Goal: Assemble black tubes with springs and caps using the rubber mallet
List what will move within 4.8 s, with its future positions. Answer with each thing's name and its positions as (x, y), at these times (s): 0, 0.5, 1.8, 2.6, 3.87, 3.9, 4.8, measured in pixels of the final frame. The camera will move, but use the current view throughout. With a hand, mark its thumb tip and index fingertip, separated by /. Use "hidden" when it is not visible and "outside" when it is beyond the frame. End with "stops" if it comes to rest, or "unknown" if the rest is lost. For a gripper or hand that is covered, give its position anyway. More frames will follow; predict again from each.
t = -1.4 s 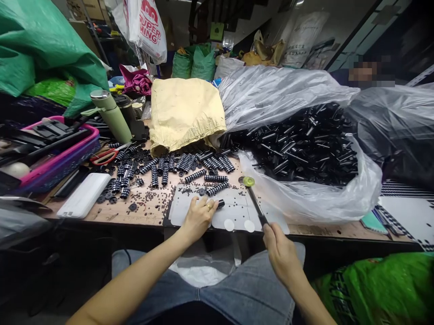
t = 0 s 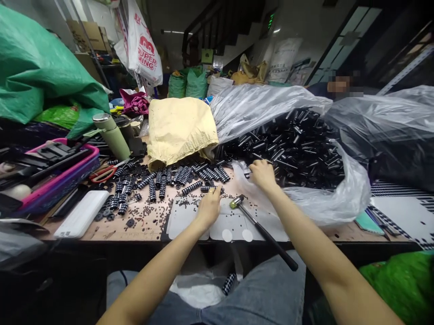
mallet with yellow-green head and black handle: (261, 229) (261, 229) (261, 229) (256, 225) (246, 211) (246, 210) (252, 217)
black coil spring: (212, 190) (205, 203) (209, 230) (208, 220) hidden hidden hidden
black tube: hidden (215, 206) (212, 226) (214, 220) hidden hidden hidden
black coil spring: (212, 189) (212, 189) (212, 189) (212, 189) (212, 189) (212, 189) (205, 209)
left hand: (219, 197)/(222, 186) (218, 203)/(211, 208) (215, 207)/(219, 212) (209, 226)/(217, 217) (229, 281)/(230, 280) (228, 279)/(230, 280) (209, 211)/(210, 200)
right hand: (252, 168)/(252, 170) (224, 223)/(212, 220) (212, 245)/(213, 204) (257, 231)/(256, 237) (242, 204)/(247, 204) (241, 203)/(246, 202) (246, 176)/(246, 178)

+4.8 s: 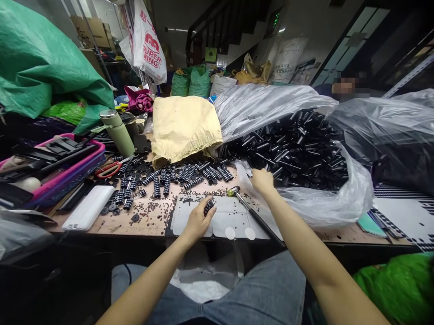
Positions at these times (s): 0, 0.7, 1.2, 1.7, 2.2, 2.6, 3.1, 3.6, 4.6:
mallet with yellow-green head and black handle: (256, 215) (256, 215) (256, 215) (256, 215) (256, 215) (256, 215) (246, 228) (224, 234) (260, 224)
black coil spring: (208, 207) (203, 209) (210, 214) (211, 225) (214, 223) (218, 220) (211, 214) (210, 218) (225, 278)
black tube: hidden (216, 210) (214, 214) (216, 222) (218, 221) (221, 218) (216, 213) (210, 217) (225, 276)
black coil spring: (193, 182) (193, 182) (193, 182) (193, 182) (193, 182) (193, 182) (193, 182) (193, 182) (209, 193)
left hand: (213, 209)/(214, 197) (219, 201)/(213, 203) (217, 207)/(218, 202) (216, 203)/(221, 201) (220, 203)/(223, 203) (218, 219)/(224, 206) (212, 217)/(220, 210) (227, 226)/(226, 209) (209, 186)/(211, 185)
right hand: (249, 176)/(249, 177) (230, 222)/(222, 211) (224, 211)/(225, 199) (217, 241)/(216, 200) (215, 239)/(219, 200) (220, 227)/(225, 203) (254, 235)/(253, 243) (228, 241)/(228, 248) (262, 162)/(271, 163)

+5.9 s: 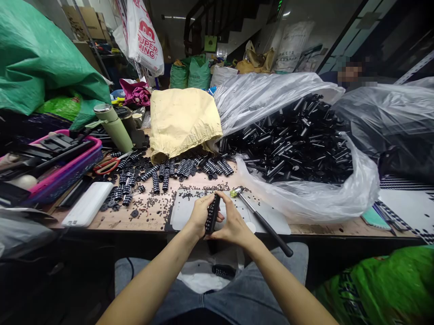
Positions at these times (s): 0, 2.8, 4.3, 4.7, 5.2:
black tube: hidden hidden hidden (205, 163) (219, 195)
left hand: (217, 195)/(219, 198) (211, 210)/(213, 211) (192, 165)/(191, 161) (204, 166)/(206, 169) (213, 202)/(216, 203)

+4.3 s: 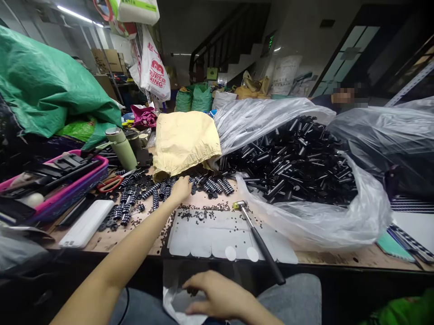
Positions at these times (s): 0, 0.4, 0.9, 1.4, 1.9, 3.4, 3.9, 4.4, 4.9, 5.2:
mallet with yellow-green head and black handle: (258, 237) (258, 237) (258, 237) (258, 237) (258, 237) (258, 237) (259, 231) (247, 242) (240, 229) (253, 230)
black tube: hidden (202, 179) (212, 210) (223, 224) (225, 229) (215, 236) (214, 229) (204, 230) (217, 244) (209, 294)
black coil spring: hidden hidden hidden hidden (183, 184) (212, 240) (209, 230) (203, 231) (214, 245) (209, 297)
left hand: (191, 183)/(191, 179) (203, 185)/(205, 187) (210, 224)/(214, 224) (167, 158)/(155, 153) (189, 192)/(190, 191) (219, 223)/(223, 222) (213, 235)/(220, 226) (226, 248)/(223, 225) (224, 244)/(229, 235) (180, 196)/(179, 194)
right hand: (190, 310)/(183, 287) (209, 195)/(208, 196) (212, 228)/(219, 199) (221, 241)/(232, 214) (219, 241)/(232, 214) (211, 255)/(220, 217) (258, 235)/(262, 239) (249, 258)/(247, 267) (245, 240)/(248, 250) (253, 231)/(260, 237)

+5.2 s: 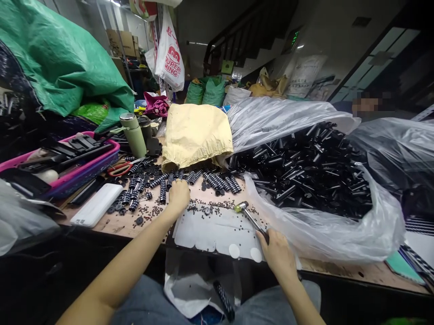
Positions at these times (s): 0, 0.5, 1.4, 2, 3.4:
mallet with yellow-green head and black handle: (261, 232) (260, 230) (267, 235) (267, 235) (260, 248)
black coil spring: (194, 179) (192, 182) (212, 209) (216, 226) (218, 227)
black tube: hidden hidden (224, 205) (227, 232) (222, 226)
left hand: (188, 190)/(187, 187) (186, 189)/(187, 190) (224, 209)/(221, 209) (223, 208)/(227, 209) (232, 245)/(232, 224)
right hand: (259, 233)/(266, 240) (256, 230)/(261, 231) (226, 202)/(223, 197) (217, 260)/(233, 209) (260, 260)/(255, 263)

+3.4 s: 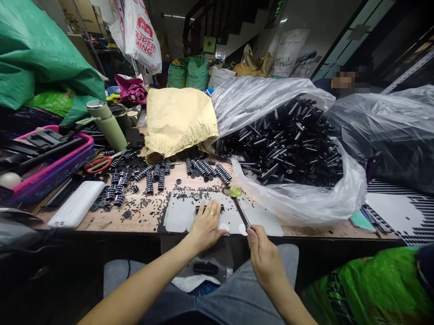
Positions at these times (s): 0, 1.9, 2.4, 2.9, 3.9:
mallet with yellow-green head and black handle: (245, 223) (236, 214) (240, 215) stops
white woven sack: (202, 268) hidden (194, 251) (193, 251) (194, 272)
right hand: (245, 233)/(242, 236) (234, 219)/(239, 219) unknown

